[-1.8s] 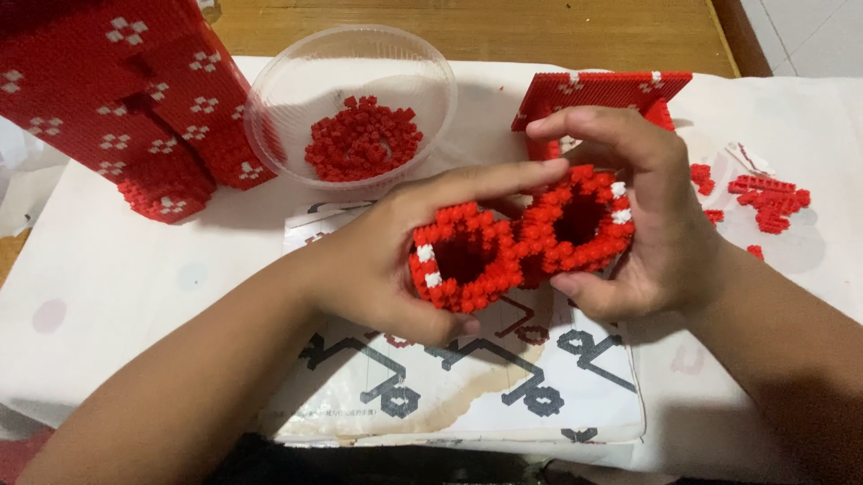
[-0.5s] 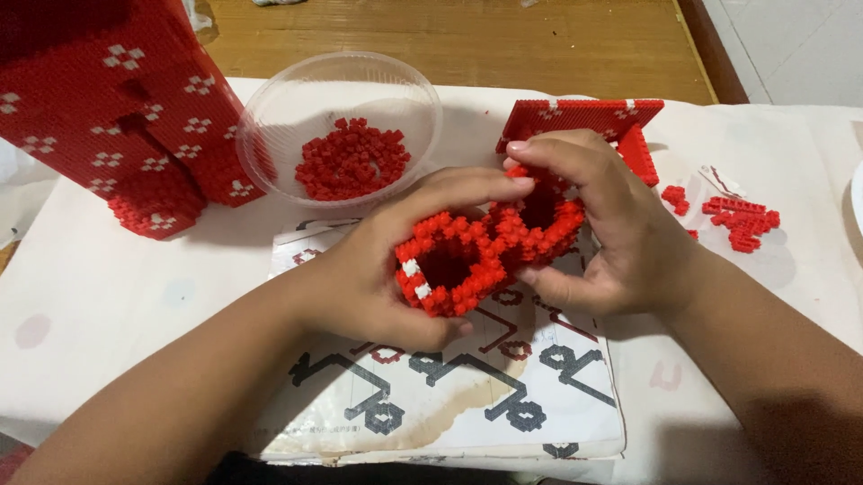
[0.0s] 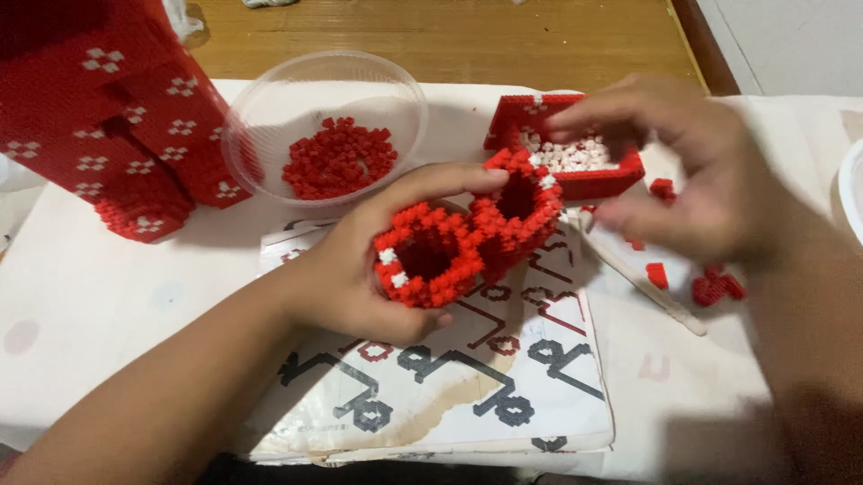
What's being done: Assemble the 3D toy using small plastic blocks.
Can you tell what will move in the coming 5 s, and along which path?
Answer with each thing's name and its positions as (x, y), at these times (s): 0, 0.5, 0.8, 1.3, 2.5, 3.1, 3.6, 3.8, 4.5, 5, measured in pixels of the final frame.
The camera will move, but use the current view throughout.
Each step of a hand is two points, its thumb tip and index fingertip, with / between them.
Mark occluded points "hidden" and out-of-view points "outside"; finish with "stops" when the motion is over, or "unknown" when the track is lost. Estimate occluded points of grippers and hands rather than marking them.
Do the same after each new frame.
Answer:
hollow red block tube with white marks: (426, 256) (426, 286) (427, 286) (433, 287) (441, 290) (434, 285) (408, 281) (411, 280) (438, 295) (438, 298)
hollow red block tube with white marks: (516, 202) (506, 245) (504, 244) (513, 241) (522, 250) (516, 252) (516, 271) (512, 274) (522, 253) (525, 258)
small red block piece: (701, 291) (701, 291) (701, 291) hidden (683, 298) (597, 248) (587, 279) (573, 283) hidden hidden
left hand: (436, 317)/(495, 179) (438, 340)/(484, 226) (440, 338)/(484, 223) (452, 343)/(492, 225) (447, 342)/(504, 232) (439, 331)/(491, 231) (421, 346)/(475, 233) (422, 346)/(478, 238) (452, 353)/(504, 245) (446, 356)/(503, 249)
right hand: (595, 214)/(570, 124) (672, 245)/(668, 256) (660, 253)/(676, 258) (648, 284)/(657, 298) (664, 331)/(663, 300) (600, 278)/(566, 214) (582, 337)/(556, 246) (578, 337)/(555, 246) (468, 331)/(453, 327) (464, 333)/(454, 348)

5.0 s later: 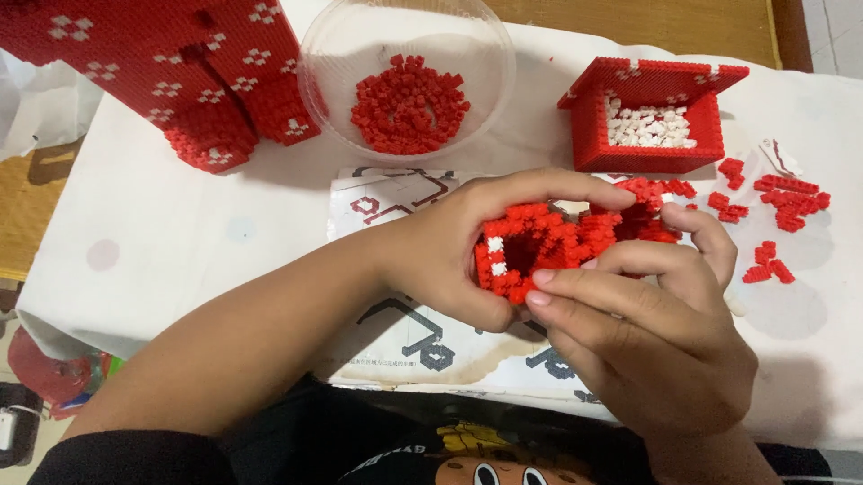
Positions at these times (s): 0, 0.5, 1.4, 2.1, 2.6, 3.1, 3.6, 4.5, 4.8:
hollow red block tube with white marks: (523, 251) (523, 253) (523, 258) (523, 263) (527, 248) (530, 248) (539, 177) (544, 225) (529, 201)
hollow red block tube with white marks: (639, 216) (648, 214) (645, 219) (637, 240) (631, 230) (635, 235) (688, 212) (671, 215) (672, 219)
left hand: (521, 314)/(618, 203) (517, 313)/(620, 205) (522, 322)/(621, 209) (522, 319)/(620, 219) (527, 324)/(620, 196) (524, 308)/(570, 181) (526, 234)/(538, 109) (524, 198)/(554, 167) (491, 177)/(543, 193)
right hand: (543, 291)/(532, 307) (542, 294)/(529, 309) (572, 271)/(530, 301) (547, 323)/(526, 315) (612, 297)/(645, 198) (591, 277)/(650, 167) (624, 236)/(743, 147) (618, 244)/(718, 154) (613, 246)/(721, 155)

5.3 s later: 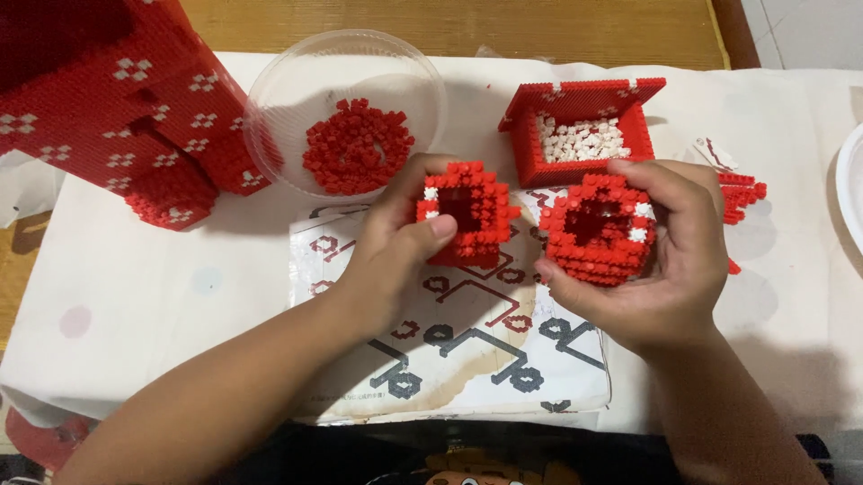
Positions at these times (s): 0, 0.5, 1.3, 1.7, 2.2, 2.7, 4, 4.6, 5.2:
hollow red block tube with white marks: (467, 213) (478, 221) (481, 225) (512, 242) (485, 243) (486, 239) (474, 215) stops
hollow red block tube with white marks: (597, 229) (607, 225) (668, 292) (861, 233) (807, 239) (832, 247) stops
small red block piece: hidden hidden hidden hidden hidden hidden (521, 236) (502, 235) (508, 238)
tiny red block: hidden hidden hidden hidden hidden hidden (532, 236) (511, 234) (516, 237)
left hand: (453, 220)/(463, 181) (466, 222)/(485, 188) (469, 245)/(503, 185) (506, 262)/(505, 243) (475, 238)/(508, 192) (492, 275)/(503, 203) (514, 255)/(516, 208) (508, 253)/(500, 230) (509, 252)/(506, 233)
right hand: (541, 258)/(620, 171) (544, 252)/(616, 165) (632, 305)/(628, 225) (814, 218)/(847, 171) (740, 212)/(776, 169) (700, 174)/(688, 167) (522, 255)/(527, 223) (515, 243)/(512, 223) (516, 233)/(520, 229)

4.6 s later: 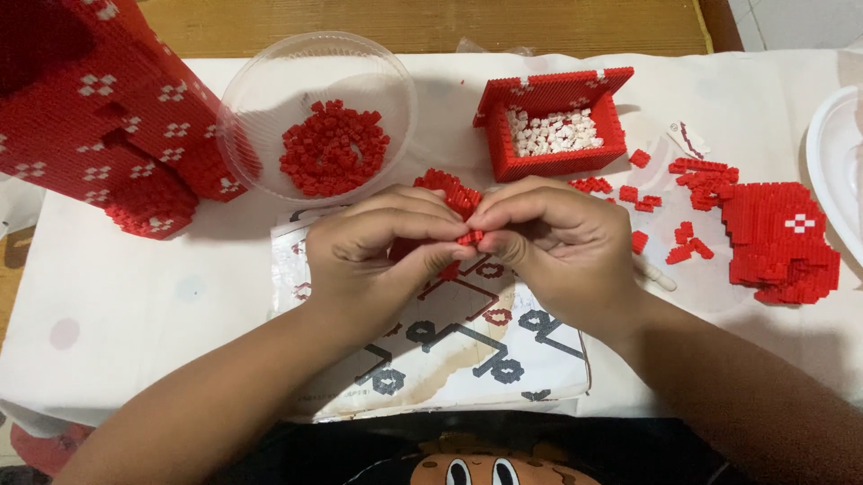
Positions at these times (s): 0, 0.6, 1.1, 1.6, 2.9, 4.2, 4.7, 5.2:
small red block piece: (468, 238) (474, 241) (479, 236) (477, 222) (480, 226) hidden hidden hidden
tiny red block: (477, 237) (482, 240) (485, 229) (489, 218) (487, 226) hidden hidden (508, 254)
left hand: (475, 256)/(465, 234) (475, 256)/(470, 237) (480, 249)/(480, 225) (480, 235)/(475, 207) (480, 245)/(476, 223) (472, 220)/(468, 186) (478, 239)/(489, 210) (483, 255)/(489, 197)
right hand: (482, 246)/(480, 226) (482, 236)/(486, 231) (494, 237)/(490, 225) (487, 224)/(493, 205) (486, 225)/(498, 216) (502, 239)/(511, 233) (484, 264)/(498, 232) (517, 265)/(509, 259)

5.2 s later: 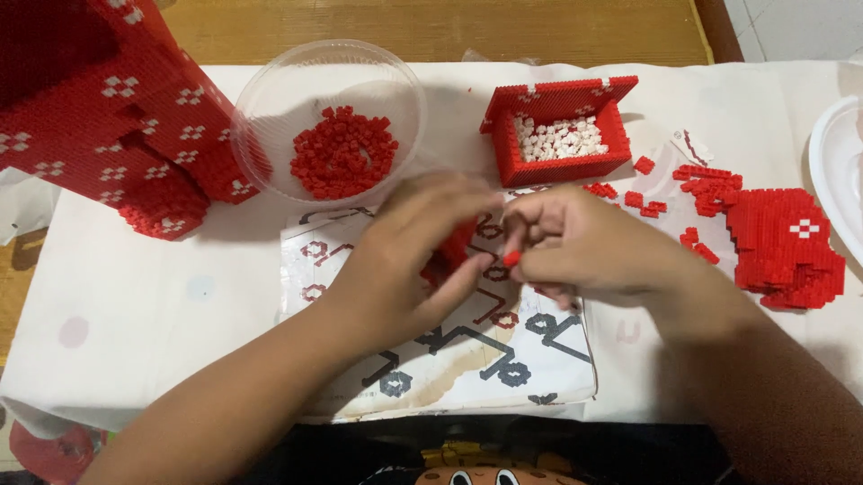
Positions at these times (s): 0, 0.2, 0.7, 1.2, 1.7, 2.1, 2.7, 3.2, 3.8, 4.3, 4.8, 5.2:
hollow red block tube with white marks: (452, 240) (458, 226) (466, 235) (473, 212) (477, 233) (475, 232) (475, 231) (478, 231) (478, 230) (479, 229) (477, 230) (473, 241)
small red block piece: hidden hidden hidden (548, 196) (524, 235) hidden hidden hidden hidden hidden hidden hidden
tiny red block: (511, 259) (567, 248) (586, 263) stops
left hand: (488, 257)/(494, 201) (482, 255)/(471, 167) (488, 270)/(477, 170) (496, 272)/(462, 153) (502, 286)/(487, 180) (505, 288)/(483, 159) (504, 288)/(483, 191) (506, 290)/(487, 195) (506, 289)/(488, 194) (505, 287)/(489, 193) (500, 287)/(488, 193) (488, 290)/(476, 192)
right hand: (520, 269)/(512, 263) (579, 254)/(565, 253) (530, 237)/(522, 229) (550, 202)/(547, 187) (545, 262)/(538, 249) (507, 276)/(495, 252) (501, 266)/(503, 256) (506, 256)/(516, 251) (504, 261)/(515, 253) (504, 262)/(509, 255) (513, 262)/(503, 242) (495, 288)/(469, 169)

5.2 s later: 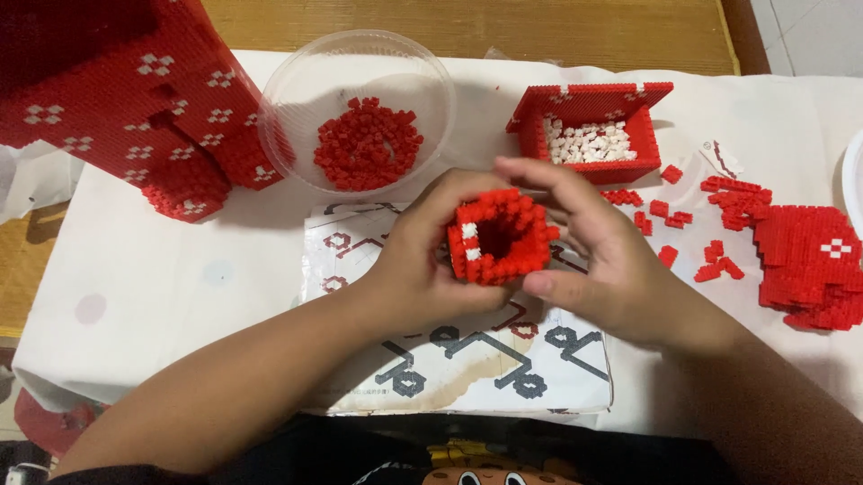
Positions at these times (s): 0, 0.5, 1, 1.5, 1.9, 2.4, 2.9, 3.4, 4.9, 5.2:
hollow red block tube with white marks: (500, 237) (501, 271) (509, 286) (509, 291) (493, 222) (497, 231) (501, 232) (496, 218) (500, 236) (499, 241)
hollow red block tube with white marks: (808, 264) (808, 264) (808, 264) (808, 264) (808, 264) (821, 242) (824, 235) (645, 237) (602, 247) (603, 248)
left hand: (511, 288)/(507, 188) (523, 316)/(516, 218) (518, 339)/(525, 233) (518, 347)/(525, 239) (479, 232)/(513, 183) (484, 212)/(520, 199) (493, 220)/(526, 198) (487, 212)/(519, 188) (528, 289)/(516, 222) (530, 293)/(511, 222)
right hand: (525, 285)/(500, 165) (519, 315)/(486, 176) (530, 328)/(484, 208) (531, 335)/(483, 214) (586, 271)/(488, 178) (774, 251)/(852, 197) (782, 239)/outside (580, 265)/(670, 178) (556, 313)/(614, 202) (551, 319)/(614, 204)

